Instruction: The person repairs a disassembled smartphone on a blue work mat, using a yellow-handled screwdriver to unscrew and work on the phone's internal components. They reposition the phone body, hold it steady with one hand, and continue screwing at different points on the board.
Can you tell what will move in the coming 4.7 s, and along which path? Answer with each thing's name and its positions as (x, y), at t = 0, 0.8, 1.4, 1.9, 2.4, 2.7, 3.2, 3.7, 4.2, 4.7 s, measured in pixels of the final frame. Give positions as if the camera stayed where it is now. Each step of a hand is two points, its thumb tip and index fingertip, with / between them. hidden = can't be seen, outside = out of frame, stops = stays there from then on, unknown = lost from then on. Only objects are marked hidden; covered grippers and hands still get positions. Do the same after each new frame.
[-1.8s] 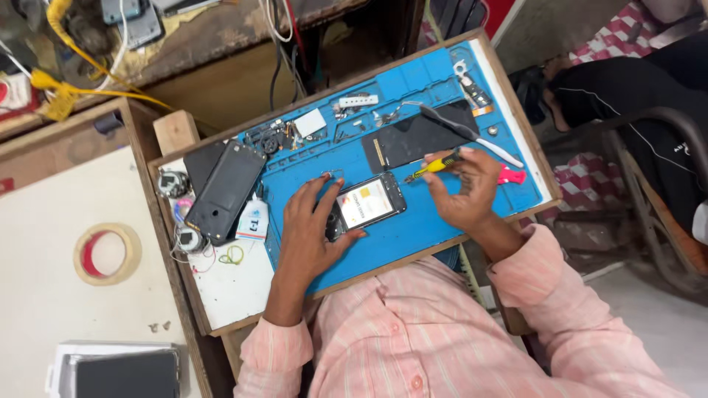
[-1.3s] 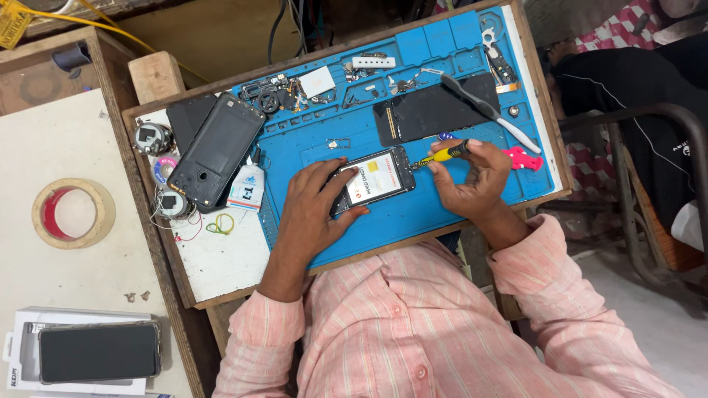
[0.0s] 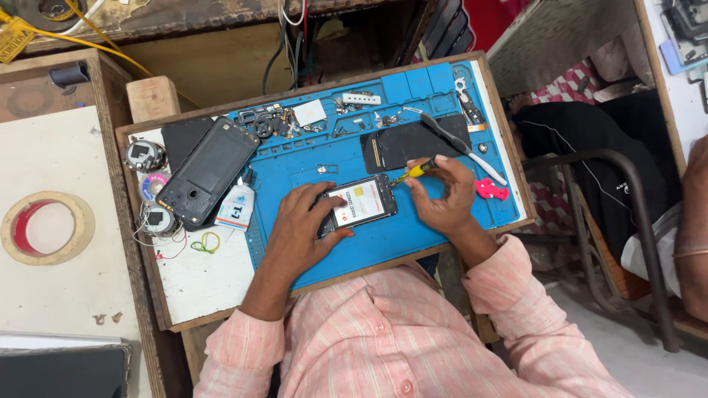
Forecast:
yellow-handled screwdriver: (416, 171) (413, 187) (401, 186) (401, 179) (390, 192) (396, 186) (384, 199) (381, 199) (383, 196) (488, 130)
opened smartphone with white battery: (354, 205) (351, 206) (350, 206) (347, 208) (338, 212) (338, 212) (338, 212) (338, 212) (350, 208) (353, 208)
left hand: (350, 235)/(341, 201) (347, 239)/(339, 204) (348, 239)/(338, 203) (346, 238)/(329, 187) (264, 202)/(215, 169) (222, 225)/(164, 196) (225, 248)/(160, 204) (240, 225)/(177, 194) (339, 227)/(315, 182) (348, 239)/(335, 191)
right hand: (409, 177)/(440, 157) (406, 193)/(437, 175) (388, 202)/(413, 179) (381, 196)/(412, 169) (379, 201)/(405, 178) (379, 198)/(412, 173) (376, 205)/(400, 184) (375, 206)/(391, 187) (374, 208)/(392, 186) (473, 133)/(473, 102)

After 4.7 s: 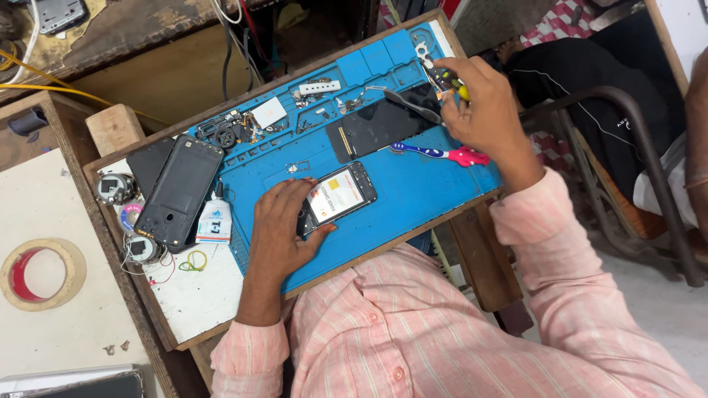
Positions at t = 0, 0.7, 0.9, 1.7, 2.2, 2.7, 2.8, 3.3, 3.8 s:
yellow-handled screwdriver: (459, 88) (451, 76) (449, 73) (440, 51) (348, 148) (302, 113) (294, 108) (310, 115) (329, 154)
opened smartphone with white battery: (331, 198) (328, 199) (327, 199) (326, 200) (321, 200) (319, 201) (319, 200) (317, 201) (311, 203)
black phone display panel: (391, 121) (395, 123) (406, 103) (389, 75) stops
white USB fan with black blades: (429, 114) (433, 125) (451, 106) (430, 89) stops
left hand: (334, 229)/(311, 182) (333, 228)/(309, 179) (334, 229)/(306, 176) (332, 230)/(313, 187) (331, 229)/(317, 195) (334, 227)/(327, 210) (333, 226)/(326, 209) (324, 216)/(316, 209) (294, 192)/(273, 178)
right hand: (444, 96)/(438, 61) (437, 140)/(414, 80) (443, 127)/(432, 64) (427, 69)/(432, 35) (342, 156)/(350, 135) (301, 110)/(309, 93) (290, 106)/(297, 91) (309, 114)/(322, 98) (336, 154)/(345, 139)

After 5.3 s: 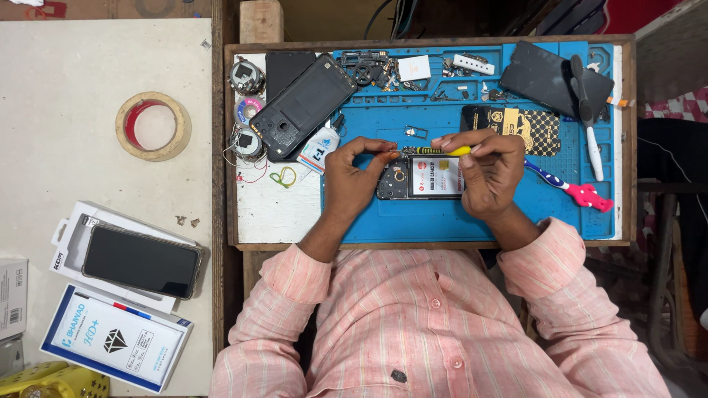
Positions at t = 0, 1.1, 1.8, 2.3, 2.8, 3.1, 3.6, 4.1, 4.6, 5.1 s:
yellow-handled screwdriver: (454, 150) (455, 148) (558, 162) (521, 167) (528, 167) (520, 166) (510, 166) (510, 159) (509, 153) (501, 158)
left hand: (392, 153)/(390, 147) (408, 161)/(403, 157) (429, 212)/(426, 156) (425, 213)/(423, 175) (425, 214)/(421, 176) (424, 213)/(421, 175) (424, 213)/(420, 175) (425, 213)/(420, 174) (427, 213)/(426, 157) (425, 213)/(425, 156)
right hand: (464, 154)/(479, 148) (439, 156)/(494, 140) (540, 161)/(606, 158) (504, 170)/(558, 164) (510, 170)/(565, 165) (503, 171)/(556, 165) (494, 174)/(541, 168) (483, 170)/(530, 150) (482, 165)/(534, 144) (492, 167)/(529, 148)

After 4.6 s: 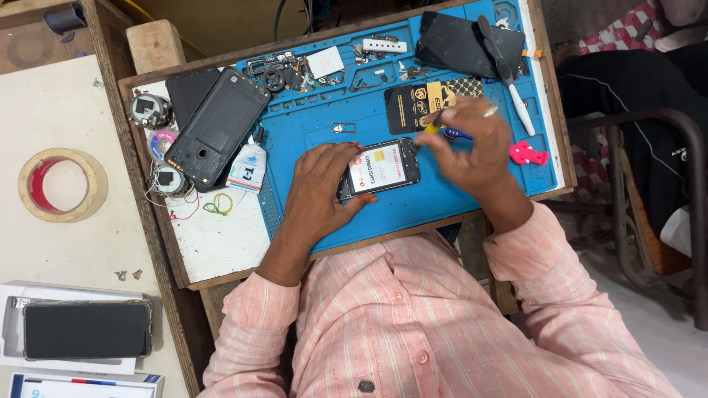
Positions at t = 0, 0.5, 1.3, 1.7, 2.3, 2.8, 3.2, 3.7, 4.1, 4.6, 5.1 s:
yellow-handled screwdriver: (431, 127) (426, 134) (430, 132) (431, 131) (465, 120) (415, 165) (421, 156) (417, 151) stops
left hand: (374, 202)/(358, 148) (374, 202)/(357, 147) (372, 201)/(357, 147) (374, 200)/(358, 147) (370, 187)/(358, 164) (381, 202)/(367, 194) (380, 196)/(370, 190) (386, 203)/(372, 192) (387, 203)/(368, 195) (384, 195)/(370, 187) (381, 193)/(369, 185)
right hand: (412, 143)/(450, 114) (422, 144)/(448, 118) (417, 145)/(450, 112) (415, 150)/(452, 120) (456, 127)/(504, 96) (407, 174)/(444, 141) (412, 163)/(451, 128) (405, 165)/(443, 117) (405, 164)/(441, 116) (405, 166)/(437, 124) (405, 161)/(436, 118)

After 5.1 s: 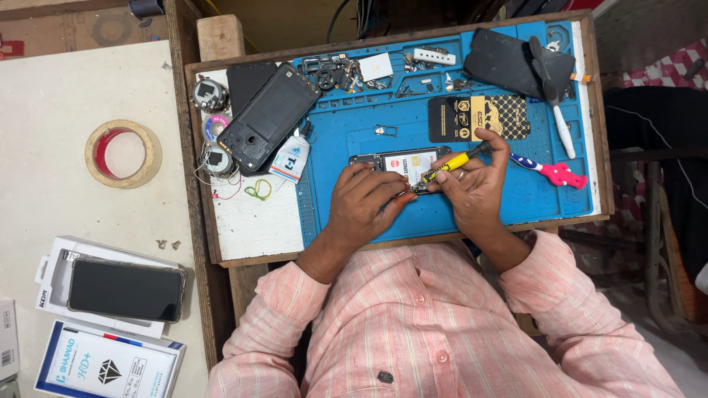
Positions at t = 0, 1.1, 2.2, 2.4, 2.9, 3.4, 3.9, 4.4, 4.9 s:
yellow-handled screwdriver: (455, 163) (458, 171) (482, 159) (567, 138) (549, 147) (550, 143) (554, 136) (555, 135) (532, 140)
black phone back cover: (269, 116) (269, 116) (269, 116) (269, 116) (284, 111) (165, 111) (190, 107) (258, 113) (265, 104)
left hand: (414, 200)/(403, 190) (412, 197)/(402, 191) (416, 203)/(406, 186) (384, 191)/(378, 150) (286, 155)/(260, 111) (209, 155)/(139, 121) (226, 145)/(162, 112) (280, 157)/(232, 115) (319, 165)/(283, 132)
right hand: (440, 171)/(477, 133) (441, 178)/(479, 142) (460, 163)/(516, 125) (539, 131)/(591, 121) (528, 145)/(574, 126) (528, 141)/(575, 120) (530, 134)/(540, 129) (532, 138)/(580, 111) (511, 138)/(560, 106)

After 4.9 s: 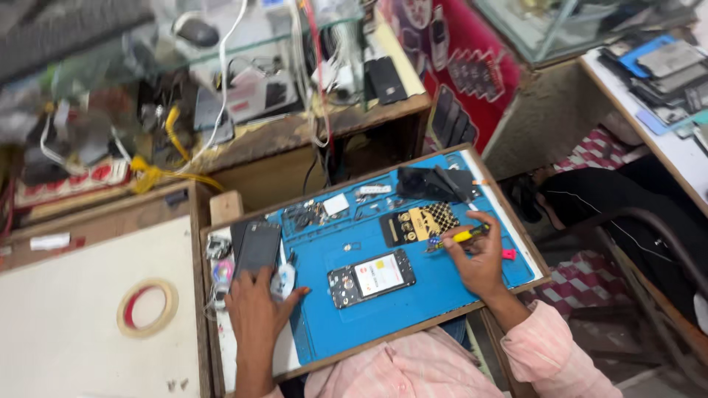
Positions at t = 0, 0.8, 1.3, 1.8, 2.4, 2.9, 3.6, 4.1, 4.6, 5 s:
yellow-handled screwdriver: (460, 237) (456, 236) (454, 236) (454, 237) (454, 238) (453, 239) (456, 238) (454, 238) (452, 238) (387, 260)
white T-1 glue bottle: (284, 279) (278, 281) (265, 324) (286, 324) (278, 340) (274, 326) stops
left hand: (305, 292)/(273, 270) (272, 286)/(265, 280) (264, 304)/(252, 292) (293, 320)/(278, 297) (283, 341)/(271, 325) (311, 328)/(293, 311) (385, 301)/(369, 260) (384, 299)/(369, 262) (385, 297)/(370, 263) (378, 287)/(370, 274)
right hand: (445, 238)/(469, 209) (440, 237)/(461, 210) (439, 240)/(459, 213) (438, 240)/(458, 213) (440, 241)/(459, 214) (439, 242)/(459, 215) (441, 241)/(461, 215) (439, 240)/(457, 214) (435, 240)/(453, 211) (375, 270)/(381, 236)

